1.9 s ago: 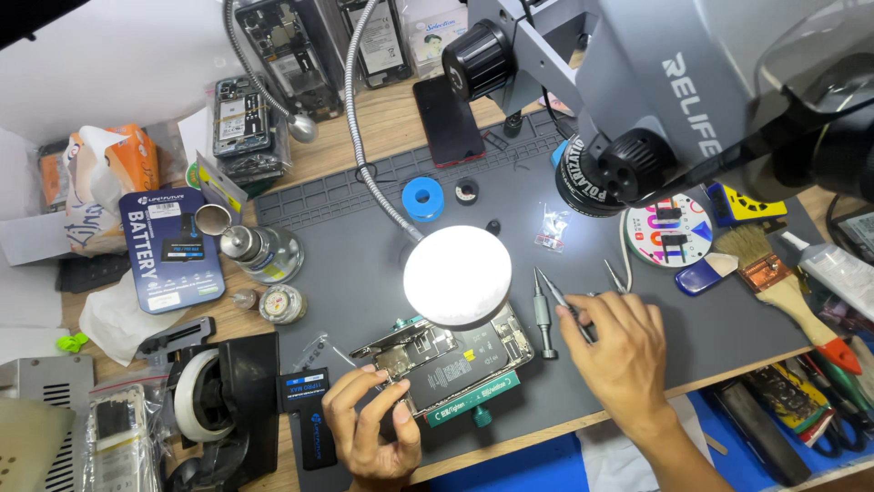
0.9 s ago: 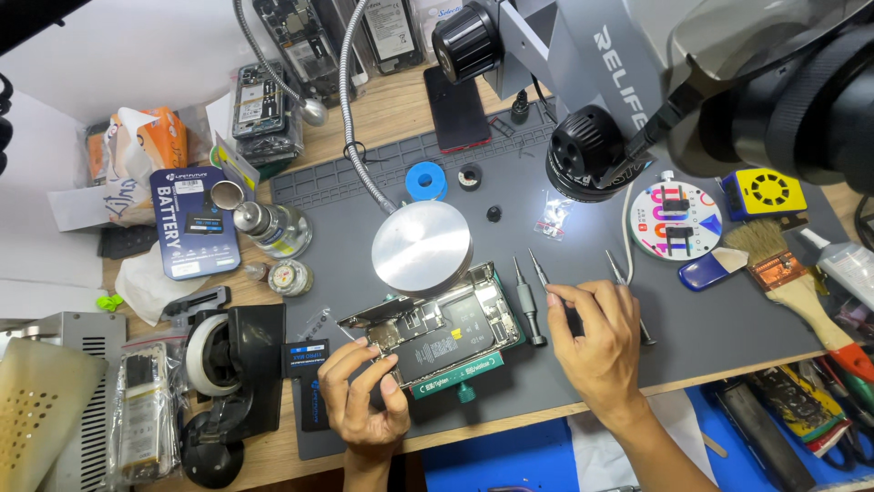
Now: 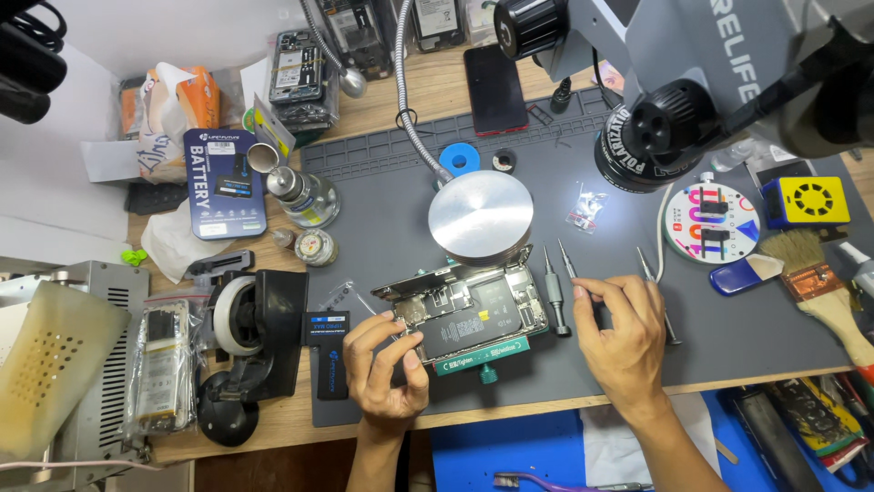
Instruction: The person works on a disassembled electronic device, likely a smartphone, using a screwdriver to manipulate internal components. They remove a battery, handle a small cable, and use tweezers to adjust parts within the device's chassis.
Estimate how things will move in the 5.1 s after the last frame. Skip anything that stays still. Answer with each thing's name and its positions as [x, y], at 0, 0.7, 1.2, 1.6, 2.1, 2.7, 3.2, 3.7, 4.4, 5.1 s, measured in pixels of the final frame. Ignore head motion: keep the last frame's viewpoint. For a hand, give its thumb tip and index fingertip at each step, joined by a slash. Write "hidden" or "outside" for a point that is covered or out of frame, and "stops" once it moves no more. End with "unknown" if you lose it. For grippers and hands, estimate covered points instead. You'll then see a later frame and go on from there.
left hand: [405, 351]/[417, 336] [406, 338]/[396, 336] [403, 339]/[396, 352] [415, 340]/[408, 342] [421, 348]/[413, 352] [422, 347]/[414, 352] [420, 347]/[415, 344] [416, 350]/[411, 348] stops
right hand: [585, 291]/[577, 283] [579, 289]/[572, 283] [578, 289]/[571, 282] [579, 288]/[572, 281] [582, 289]/[575, 284] [581, 289]/[575, 284] [559, 317]/[551, 290] [557, 319]/[538, 289] [553, 321]/[537, 290] [507, 332]/[490, 319]

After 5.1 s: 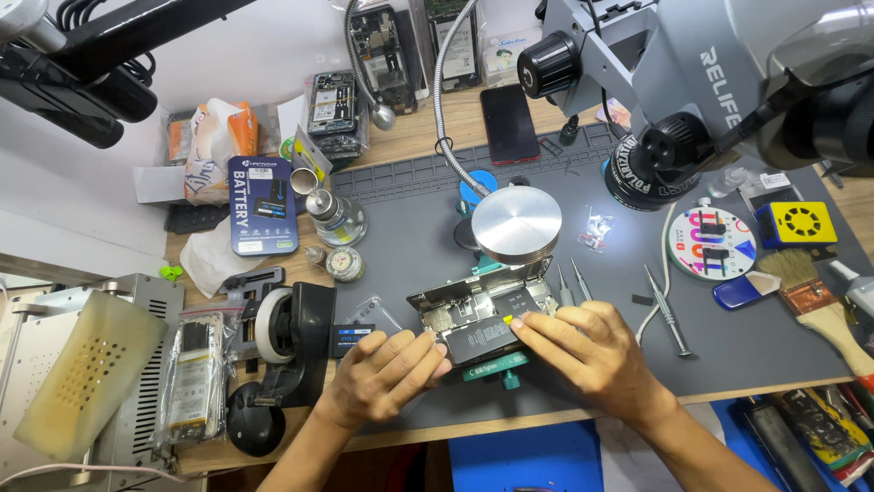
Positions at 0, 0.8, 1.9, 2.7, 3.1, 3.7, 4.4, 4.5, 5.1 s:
old black L-shaped battery with white adhesive strips: [494, 329] [611, 314] [646, 314] [664, 300] [647, 322] [664, 325] [697, 318] [671, 316] [668, 329]
slim silver screwdriver: [665, 310] [665, 310] [665, 310] [665, 310] [665, 310] [665, 310] [665, 310] [665, 310] [684, 315]
left hand: [447, 363]/[443, 352] [453, 427]/[459, 409] [637, 397]/[630, 339] [618, 396]/[625, 366] [632, 364]/[641, 343] [660, 372]/[658, 347] [650, 366]/[663, 340] [636, 376]/[648, 359] [613, 351]/[627, 337]
right hand: [535, 337]/[520, 324] [632, 328]/[632, 320] [672, 334]/[667, 333] [696, 326]/[695, 295] [680, 349]/[677, 318] [676, 389]/[693, 318] [735, 369]/[717, 313] [710, 361]/[685, 311] [709, 373]/[685, 333]

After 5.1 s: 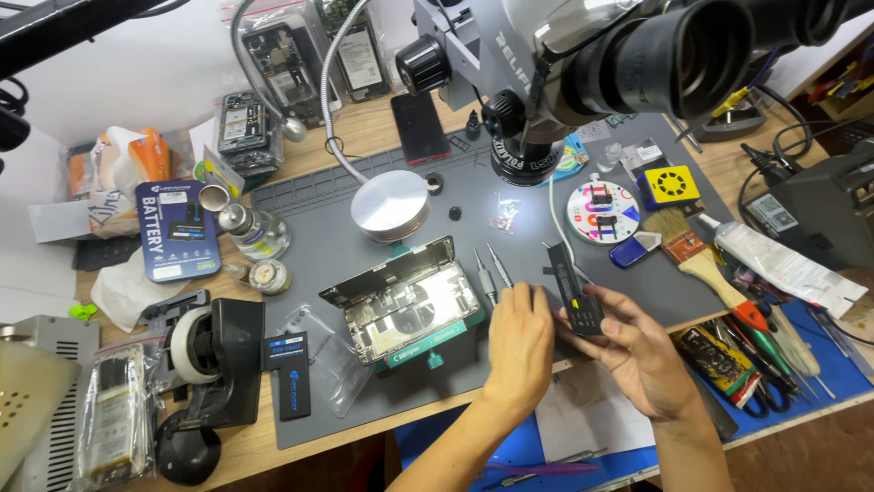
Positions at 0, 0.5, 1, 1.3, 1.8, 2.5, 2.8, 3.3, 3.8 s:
old black L-shaped battery with white adhesive strips: [574, 292] [607, 268] [570, 277] [551, 267] stops
new black L-shaped battery with blue label: [289, 373] [289, 373] [289, 373] [289, 373] [289, 373] [285, 376] [271, 391] [271, 392] [291, 408]
slim silver screwdriver: [584, 277] [590, 260] stops
left hand: [530, 320]/[539, 304] [546, 291]/[565, 269] [534, 319]/[542, 293] [518, 384]/[527, 364] [297, 391]/[284, 373] [303, 391]/[273, 385] [288, 412]/[256, 400] [285, 430]/[271, 409] [278, 446]/[307, 405]
right hand: [604, 323]/[586, 293] [620, 313]/[628, 278] [566, 322]/[597, 283] [536, 314]/[572, 271] [551, 312]/[563, 347] [530, 316]/[535, 342] [533, 314]/[546, 346] [431, 346]/[431, 285] [446, 360]/[433, 323]

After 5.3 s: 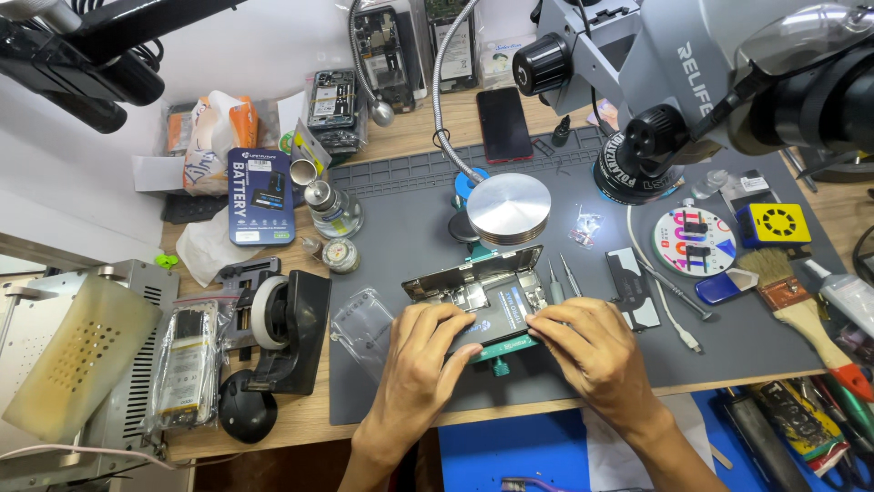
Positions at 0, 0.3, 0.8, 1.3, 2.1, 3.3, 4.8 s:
new black L-shaped battery with blue label: [494, 316] [495, 316] [495, 314] [492, 314] [487, 318] [484, 320] [516, 299]
left hand: [476, 345]/[473, 317] [475, 345]/[472, 319] [475, 347]/[469, 326] [476, 342]/[464, 322] [445, 353]/[443, 331] [442, 357]/[449, 343] [535, 335]/[532, 320]
right hand: [539, 328]/[533, 320] [538, 331]/[532, 320] [537, 330]/[530, 321] [536, 326]/[533, 319] [536, 325]/[535, 313] [531, 338]/[524, 321] [590, 312]/[584, 306]

